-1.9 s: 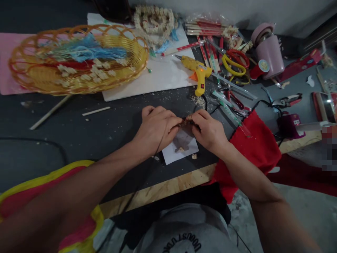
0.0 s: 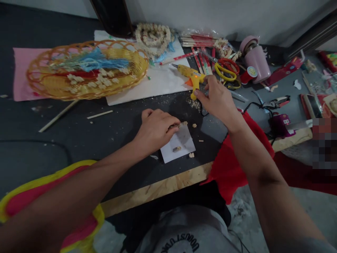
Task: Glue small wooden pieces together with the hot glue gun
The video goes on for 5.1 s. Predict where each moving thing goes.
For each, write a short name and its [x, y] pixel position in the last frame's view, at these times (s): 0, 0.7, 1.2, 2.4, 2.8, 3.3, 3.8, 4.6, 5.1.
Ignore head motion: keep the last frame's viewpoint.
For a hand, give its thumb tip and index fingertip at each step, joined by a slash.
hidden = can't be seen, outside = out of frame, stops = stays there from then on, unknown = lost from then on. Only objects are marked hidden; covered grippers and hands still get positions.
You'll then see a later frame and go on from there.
yellow hot glue gun: [193, 77] [206, 62] [234, 106] [211, 124] [212, 125] [226, 102] [209, 89] stops
small wooden piece: [194, 126] [194, 126] [194, 126] [194, 126] [194, 126] [194, 126] [194, 126] [185, 121] [185, 122]
right hand: [196, 92]/[200, 84] [206, 79]/[210, 74] [228, 119]/[225, 113] [213, 132]/[212, 136] [213, 133]/[211, 137] [226, 105]/[221, 114] [202, 112]/[201, 109] [187, 123]/[184, 125] [187, 124]/[185, 128]

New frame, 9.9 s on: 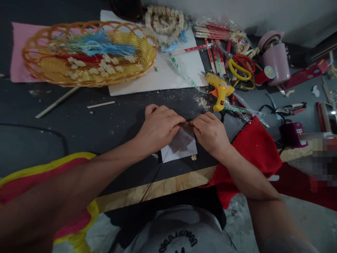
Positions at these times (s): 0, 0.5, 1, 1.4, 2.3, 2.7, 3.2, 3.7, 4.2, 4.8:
left hand: [179, 125]/[183, 125] [180, 125]/[182, 125] [181, 128]/[183, 124] [175, 133]/[181, 121] [176, 129]/[178, 124] [178, 130]/[183, 125] [178, 126]/[184, 127] [178, 127]/[182, 127] [180, 126]/[184, 128] [180, 126]/[183, 127]
right hand: [195, 123]/[192, 130] [195, 125]/[189, 124] [194, 129]/[193, 132] [195, 126]/[188, 122] [192, 127]/[183, 123] [194, 125]/[186, 125] [192, 124]/[189, 129] [196, 126]/[191, 125] [192, 124]/[188, 129] [193, 125]/[188, 129]

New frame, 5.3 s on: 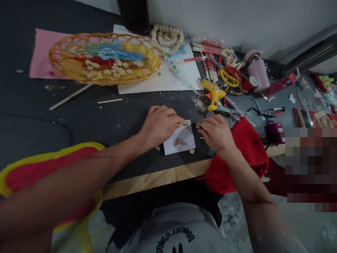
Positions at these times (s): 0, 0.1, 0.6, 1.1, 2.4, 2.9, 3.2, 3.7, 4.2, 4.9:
right hand: [200, 127]/[198, 128] [199, 127]/[197, 127] [193, 128]/[191, 128] [195, 127]/[193, 128] [193, 128]/[191, 126] stops

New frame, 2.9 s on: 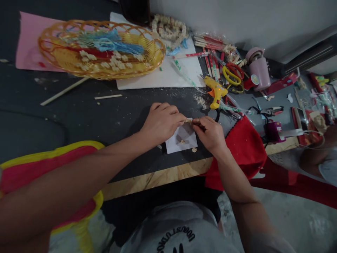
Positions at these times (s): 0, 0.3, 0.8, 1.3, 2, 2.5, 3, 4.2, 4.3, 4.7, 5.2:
yellow hot glue gun: [216, 89] [216, 89] [216, 89] [216, 89] [216, 89] [216, 89] [216, 89] [216, 90] [215, 89] [219, 88] [223, 125]
right hand: [195, 125]/[192, 125] [194, 125]/[191, 126] [194, 125]/[191, 125] [194, 125]/[190, 125] [194, 124]/[190, 124] [196, 125]/[190, 125] [196, 125]/[191, 126] [220, 99]/[225, 95] [214, 95]/[222, 91] [218, 91]/[228, 89] [226, 133]/[222, 131]

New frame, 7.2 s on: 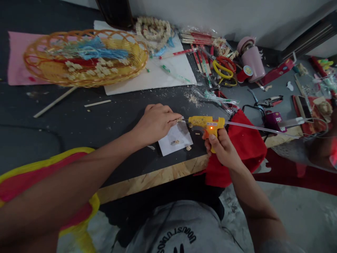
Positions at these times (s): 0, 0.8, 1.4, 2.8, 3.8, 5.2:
yellow hot glue gun: [210, 126] [225, 109] [212, 80] [205, 84] stops
small wooden piece: [191, 126] [191, 126] [191, 126] [186, 118] stops
left hand: [175, 121]/[181, 118] [174, 121]/[180, 117] [174, 121]/[180, 118] [174, 122]/[180, 119] [175, 122]/[180, 119] [167, 122]/[180, 116]
right hand: [211, 134]/[210, 136] [228, 113]/[221, 117] [215, 78]/[215, 89] [190, 122]/[185, 122] [188, 124]/[185, 123] [187, 124]/[185, 124]

